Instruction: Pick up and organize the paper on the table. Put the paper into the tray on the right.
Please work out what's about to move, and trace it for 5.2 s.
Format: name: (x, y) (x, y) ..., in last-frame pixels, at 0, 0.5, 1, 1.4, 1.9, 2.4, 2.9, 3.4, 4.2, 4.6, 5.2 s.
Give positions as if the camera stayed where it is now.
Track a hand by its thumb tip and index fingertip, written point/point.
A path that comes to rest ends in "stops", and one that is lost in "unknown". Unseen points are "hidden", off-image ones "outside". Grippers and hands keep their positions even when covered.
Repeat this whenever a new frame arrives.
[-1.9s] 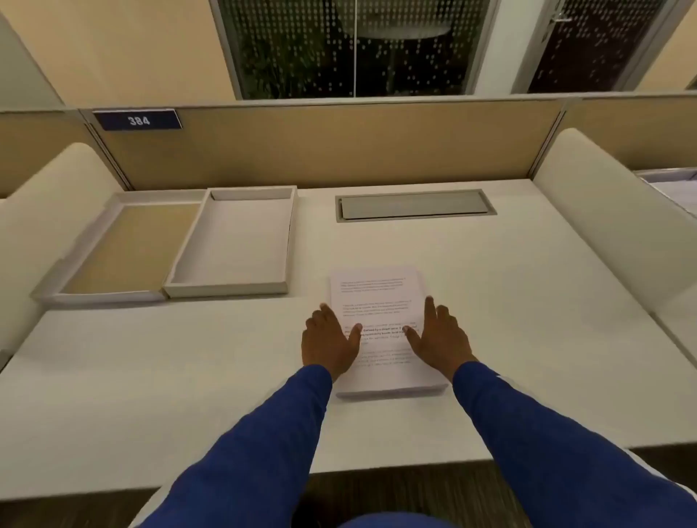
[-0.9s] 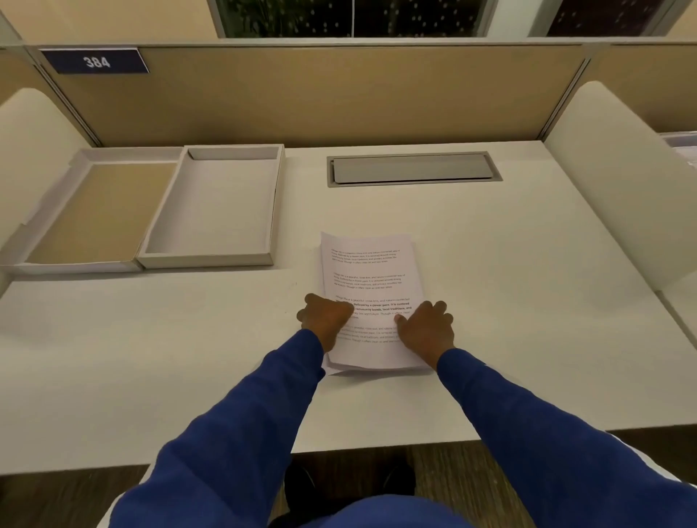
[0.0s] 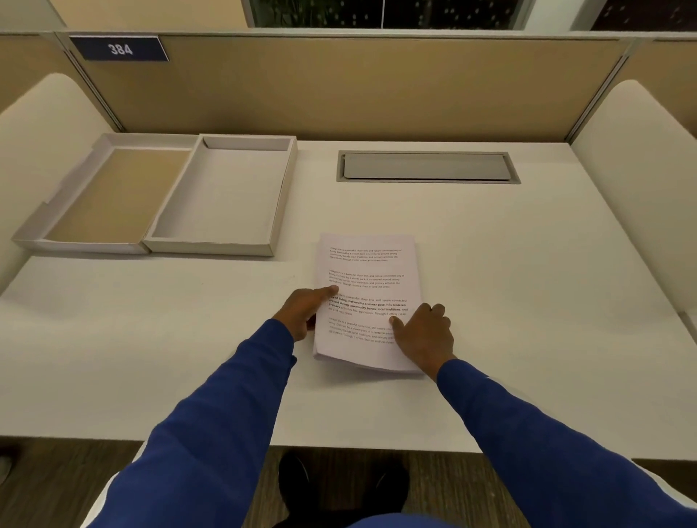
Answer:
stack of printed paper: (369, 300) (374, 288) (377, 239) (372, 254) (371, 249) (369, 249) (373, 254) (373, 251) (376, 248) (366, 260) (300, 223)
left hand: (339, 292)/(336, 297) (342, 290)/(344, 274) (336, 257)/(334, 236) (330, 248)/(329, 233) (323, 212)/(333, 205) (298, 179)/(334, 195) (335, 241)/(326, 232) (332, 234)/(326, 228) (338, 272)/(332, 258) (330, 279)/(323, 275) (258, 249)/(260, 230)
right hand: (395, 316)/(421, 314) (408, 276)/(401, 290) (414, 245)/(413, 229) (418, 239)/(414, 221) (427, 207)/(415, 199) (444, 182)/(414, 196) (434, 240)/(416, 236) (405, 252)/(420, 231) (404, 272)/(411, 251) (400, 263)/(402, 252) (328, 223)/(334, 216)

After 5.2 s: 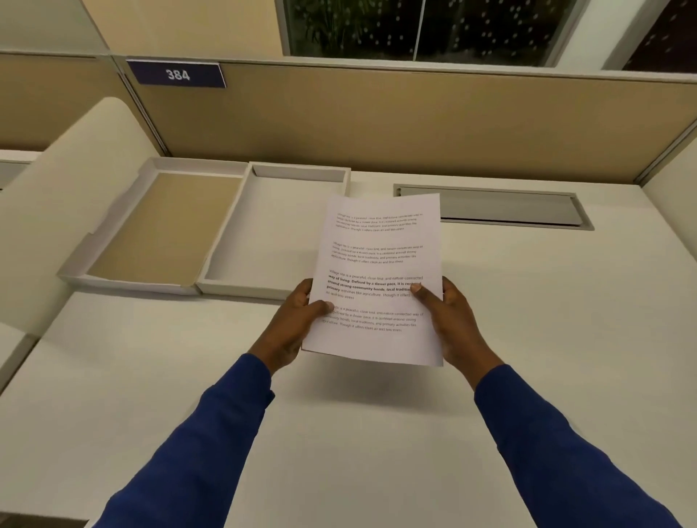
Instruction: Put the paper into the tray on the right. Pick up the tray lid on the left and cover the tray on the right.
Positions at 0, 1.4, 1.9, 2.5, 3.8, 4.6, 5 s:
stack of printed paper: (378, 279) (284, 226) (281, 228) (281, 228) hidden hidden hidden
green and white tray lid: (164, 226) (164, 226) (164, 226) (164, 225) (282, 213) (285, 226) (286, 230)
left hand: (330, 306)/(332, 284) (248, 240)/(242, 233) (207, 247)/(192, 244) (168, 278)/(159, 286) (222, 273)/(228, 250) (204, 265)/(210, 275) (204, 274)/(209, 276)
right hand: (414, 284)/(416, 272) (308, 234)/(317, 224) (314, 244)/(340, 228) (331, 270)/(345, 246) (358, 236)/(344, 238) (328, 267)/(340, 262) (326, 279)/(336, 273)

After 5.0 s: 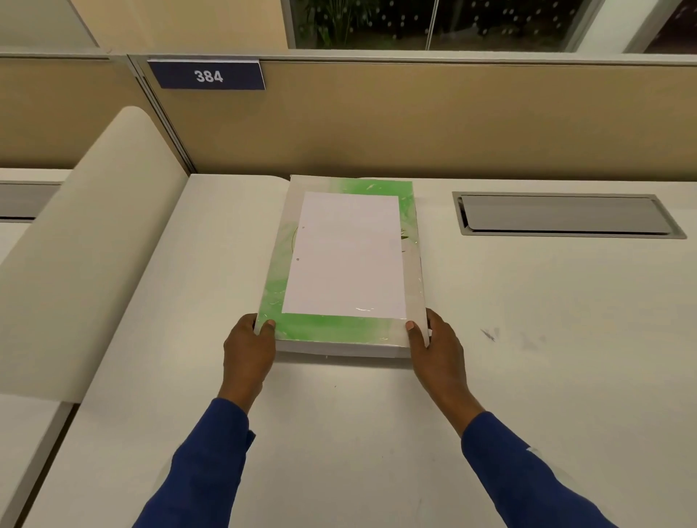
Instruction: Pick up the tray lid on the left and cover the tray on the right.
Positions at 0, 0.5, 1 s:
left hand: (265, 319)/(270, 320) (283, 319)/(261, 289) (310, 295)/(280, 273)
right hand: (413, 321)/(419, 310) (399, 320)/(429, 292) (385, 298)/(416, 270)

